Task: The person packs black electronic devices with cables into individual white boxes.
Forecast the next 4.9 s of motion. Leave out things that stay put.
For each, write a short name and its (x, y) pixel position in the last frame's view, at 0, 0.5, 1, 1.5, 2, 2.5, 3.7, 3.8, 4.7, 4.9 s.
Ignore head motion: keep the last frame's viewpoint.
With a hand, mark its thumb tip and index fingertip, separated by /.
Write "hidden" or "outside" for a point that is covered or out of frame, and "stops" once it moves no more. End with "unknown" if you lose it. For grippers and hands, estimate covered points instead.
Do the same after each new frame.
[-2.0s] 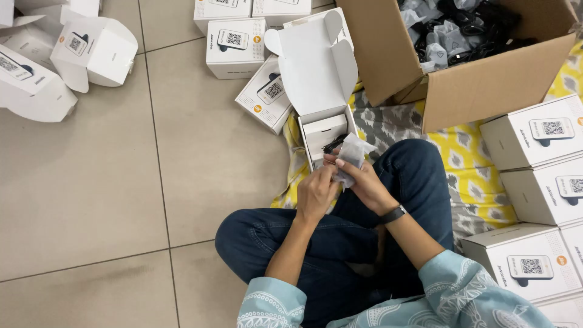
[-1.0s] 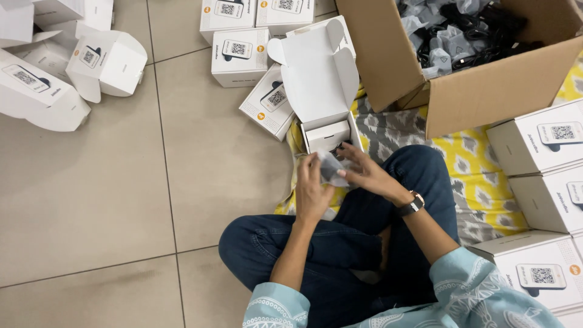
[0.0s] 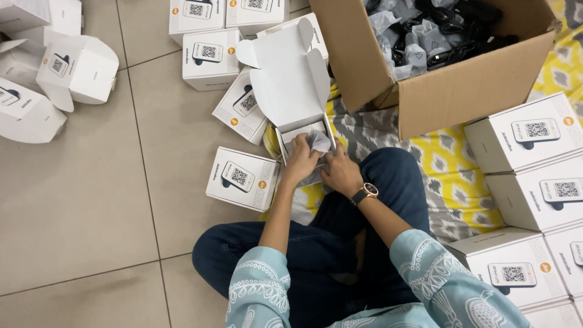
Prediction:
white product box with QR code picture: (307, 148) (306, 147) (306, 148) (308, 148) (305, 152) (307, 148) (307, 152) (306, 151) (319, 158) (314, 156)
left hand: (319, 149)/(305, 135) (311, 160)/(307, 147) (306, 152)/(297, 135) (319, 168)/(312, 163) (303, 140)/(302, 142) (310, 178)/(312, 140) (299, 123)/(274, 111) (295, 115)/(266, 104) (306, 173)/(304, 170) (297, 170)/(296, 159)
right hand: (322, 172)/(327, 158) (321, 172)/(329, 146) (321, 173)/(329, 144) (321, 169)/(344, 132) (319, 167)/(330, 133) (325, 167)/(329, 134) (328, 173)/(334, 137) (328, 173)/(335, 137) (340, 159)/(340, 154) (339, 155)/(337, 151)

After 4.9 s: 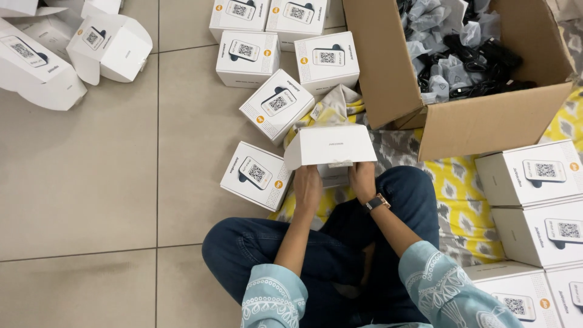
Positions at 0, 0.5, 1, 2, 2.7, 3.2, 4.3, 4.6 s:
left hand: (312, 169)/(312, 159) (315, 157)/(300, 140) (344, 218)/(331, 194) (323, 165)/(304, 154) (327, 179)/(315, 171) (329, 178)/(306, 174) (329, 179)/(305, 163) (329, 180)/(306, 164)
right hand: (353, 160)/(352, 157) (345, 175)/(345, 166) (347, 231)/(349, 201) (344, 174)/(355, 165) (338, 177)/(350, 169) (337, 180)/(353, 167) (338, 186)/(351, 172) (341, 185)/(354, 176)

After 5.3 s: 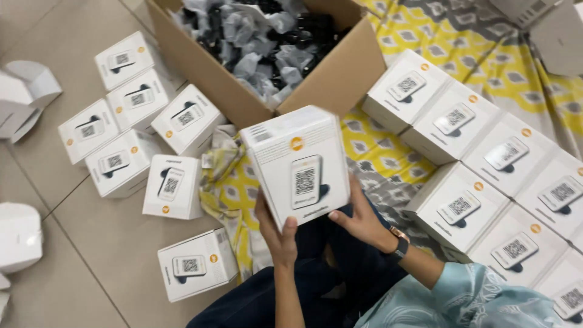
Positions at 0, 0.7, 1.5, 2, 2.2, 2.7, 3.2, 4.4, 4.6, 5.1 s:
white product box with QR code picture: (299, 171) (418, 164) (408, 169) (378, 194) stops
white product box with QR code picture: (195, 265) (195, 265) (195, 265) (205, 256) (209, 247) (197, 228) (258, 211) (250, 207) (249, 207) (245, 206)
left hand: (291, 218)/(264, 189) (394, 176)/(373, 157) (390, 169)/(373, 147) (200, 244)/(170, 243) (193, 250)/(165, 269) (154, 263)/(141, 262) (213, 230)/(218, 221) (247, 242)/(253, 242) (255, 248)/(266, 244) (255, 249)/(265, 242)
right hand: (330, 214)/(342, 171) (406, 200)/(445, 176) (396, 199)/(417, 169) (287, 223)/(283, 204) (234, 245)/(237, 229) (224, 226)/(223, 208) (275, 201)/(265, 199) (219, 193)/(219, 176) (212, 200)/(203, 188) (313, 227)/(306, 235)

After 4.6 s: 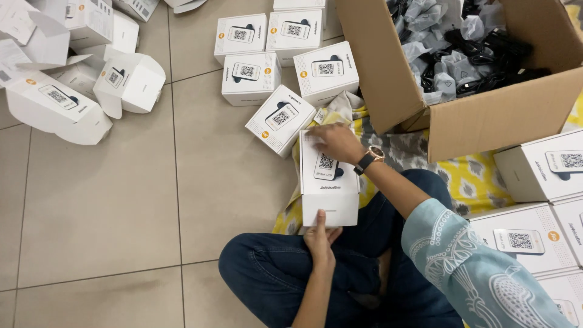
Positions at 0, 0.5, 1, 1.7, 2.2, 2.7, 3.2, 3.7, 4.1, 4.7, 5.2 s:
left hand: (322, 211)/(329, 213) (323, 212)/(333, 212) (327, 215)/(344, 222) (329, 134)/(317, 123) (327, 184)/(317, 142) (320, 173)/(320, 141) (328, 184)/(330, 181) (324, 186)/(327, 184) (322, 184)/(322, 179) (322, 176)/(326, 176) (330, 165)/(329, 163)
right hand: (313, 148)/(310, 133) (399, 228)/(386, 231) (339, 222)/(340, 227) (329, 202)/(330, 189) (324, 203)/(328, 190) (321, 210)/(326, 186) (325, 205)/(332, 203) (320, 208)/(330, 202) (323, 205)/(326, 202) (322, 200)/(330, 179) (324, 202)/(328, 187)

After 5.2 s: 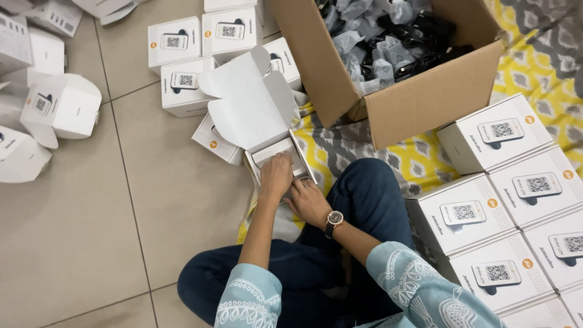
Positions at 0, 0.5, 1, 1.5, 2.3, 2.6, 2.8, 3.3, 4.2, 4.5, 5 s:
black adapter in translucent bag: hidden hidden hidden hidden hidden hidden (384, 14) (335, 203) (318, 195) (307, 188) (312, 186)
coiled black cable: hidden hidden hidden hidden hidden hidden outside (312, 162) (287, 166) stops
left hand: (288, 163)/(287, 161) (381, 106)/(357, 91) (382, 102)/(363, 100) (379, 101)/(365, 97) (379, 101)/(364, 99) (382, 103)/(365, 100) (388, 101)/(369, 93) (289, 174)/(302, 161) (315, 212)/(311, 199) (307, 212)/(310, 198) (305, 212)/(282, 193)
right hand: (286, 201)/(289, 185) (397, 123)/(390, 119) (354, 41)/(360, 29) (340, 36)/(346, 32) (359, 71)/(360, 71) (358, 50)/(369, 48) (372, 3)/(385, 0) (325, 174)/(325, 174) (321, 170)/(320, 163) (299, 191)/(296, 183) (302, 197)/(301, 190)

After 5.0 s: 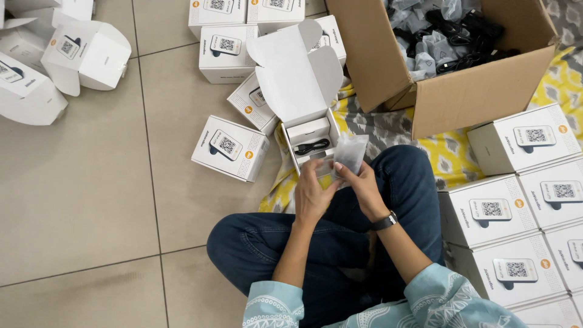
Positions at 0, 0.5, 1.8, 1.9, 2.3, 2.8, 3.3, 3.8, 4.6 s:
white product box with QR code picture: (312, 143) (312, 143) (305, 143) (306, 142) (306, 140) (309, 143) (309, 141) (310, 142) (325, 139)
black adapter in translucent bag: (349, 157) (313, 162) (309, 138) (311, 137) (309, 138) hidden hidden hidden hidden
left hand: (340, 181)/(319, 161) (318, 170)/(297, 154) (311, 145)/(301, 133) (315, 145)/(302, 133) (311, 157)/(309, 156) (305, 130)/(297, 131) (308, 148)/(306, 127) (291, 107)/(264, 95) (316, 155)/(305, 145)
right hand: (339, 166)/(335, 161) (333, 156)/(331, 140) (327, 166)/(334, 128) (326, 166)/(333, 129) (326, 161)/(344, 125) (328, 160)/(333, 130) (332, 160)/(339, 129) (330, 160)/(337, 128) (348, 142)/(348, 145)

